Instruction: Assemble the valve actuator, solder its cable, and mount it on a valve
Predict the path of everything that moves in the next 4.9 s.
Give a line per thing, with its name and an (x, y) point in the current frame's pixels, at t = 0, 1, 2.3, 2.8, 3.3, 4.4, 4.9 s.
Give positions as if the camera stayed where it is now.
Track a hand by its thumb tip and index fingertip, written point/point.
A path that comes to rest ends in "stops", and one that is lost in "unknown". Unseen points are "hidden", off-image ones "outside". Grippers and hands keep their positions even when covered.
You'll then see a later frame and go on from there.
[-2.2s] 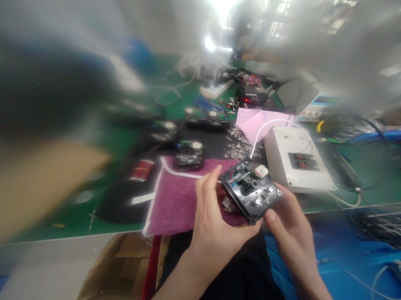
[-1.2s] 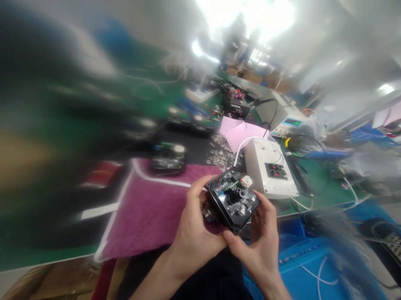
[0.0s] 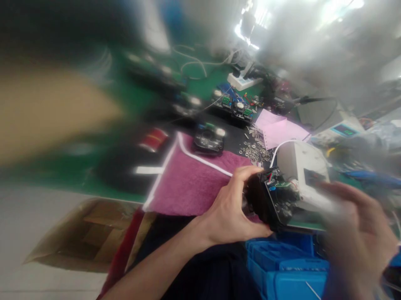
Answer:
black valve actuator with white cable: (273, 198) (276, 197) (266, 198) (260, 195) (252, 191) (247, 182) (251, 191)
silver steel ball valve: (248, 207) (247, 203) hidden (239, 198) hidden (247, 204) hidden
left hand: (272, 233)/(260, 171) (256, 217)/(253, 177) (269, 230)/(262, 168) (260, 217)/(269, 170) (258, 215)/(261, 163) (256, 202)/(239, 153) (260, 213)/(259, 164)

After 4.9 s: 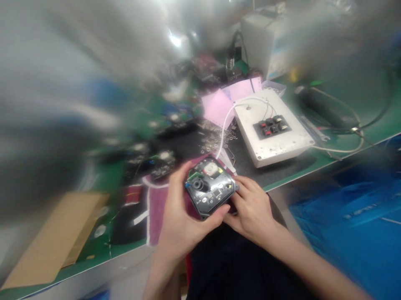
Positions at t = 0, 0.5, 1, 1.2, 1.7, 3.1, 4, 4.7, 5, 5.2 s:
black valve actuator with white cable: (210, 186) (211, 189) (210, 187) (211, 188) (211, 188) (210, 189) (209, 189) (222, 183) (220, 184) (216, 186)
silver steel ball valve: hidden hidden hidden (196, 204) (195, 205) (195, 206) (197, 206) (212, 202) (210, 202) (202, 203)
left hand: (222, 203)/(191, 164) (222, 203)/(187, 166) (225, 202)/(186, 168) (226, 203)/(183, 168) (228, 206)/(181, 168) (229, 210)/(181, 169) (231, 212)/(183, 170) (218, 201)/(208, 185) (223, 205)/(202, 180) (227, 212)/(187, 175)
right hand: (219, 206)/(223, 192) (268, 159)/(262, 153) (268, 100)/(267, 103) (269, 100)/(267, 104) (271, 100)/(271, 100) (272, 98)/(276, 98) (243, 213)/(241, 172) (214, 209)/(233, 168) (214, 214)/(230, 167) (253, 172)/(256, 145)

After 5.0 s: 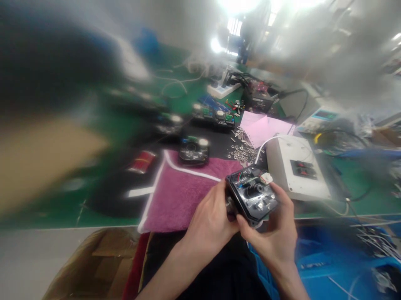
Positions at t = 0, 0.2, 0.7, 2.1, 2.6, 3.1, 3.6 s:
black valve actuator with white cable: (252, 195) (252, 195) (251, 195) (251, 195) (267, 193) (259, 192) (246, 187)
silver steel ball valve: (231, 208) (230, 205) (229, 206) (228, 205) (244, 206) (244, 221) (242, 221)
left hand: (240, 216)/(232, 183) (251, 224)/(225, 172) (252, 221)/(231, 173) (252, 224)/(230, 173) (255, 218)/(246, 175) (254, 226)/(236, 181) (252, 230)/(225, 178)
right hand: (239, 221)/(272, 185) (304, 199)/(305, 179) (305, 150)/(303, 149) unknown

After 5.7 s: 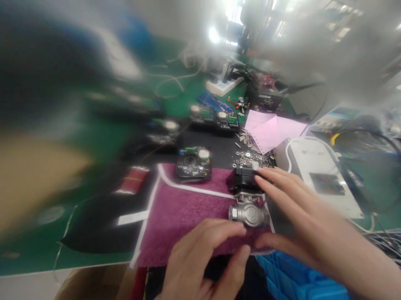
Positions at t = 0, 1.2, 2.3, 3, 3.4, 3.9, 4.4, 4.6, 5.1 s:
right hand: (261, 229)/(258, 181) (244, 152)/(242, 152) (240, 156)/(238, 156) (258, 243)/(262, 250) (271, 230)/(265, 231) (267, 206)/(261, 202) (264, 205)/(254, 205) (269, 208)/(258, 204) (270, 210)/(258, 204)

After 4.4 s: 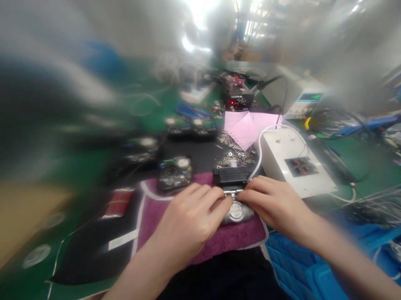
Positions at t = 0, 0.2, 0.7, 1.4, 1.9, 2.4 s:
left hand: (225, 207)/(229, 203) (223, 207)/(228, 202) (223, 207)/(227, 202) (218, 205)/(227, 200) (217, 209)/(223, 202) (213, 207)/(222, 199)
right hand: (247, 199)/(238, 201) (250, 201)/(241, 200) (252, 202)/(241, 199) (255, 158)/(249, 158) (247, 157)/(247, 159) (250, 159)/(250, 159)

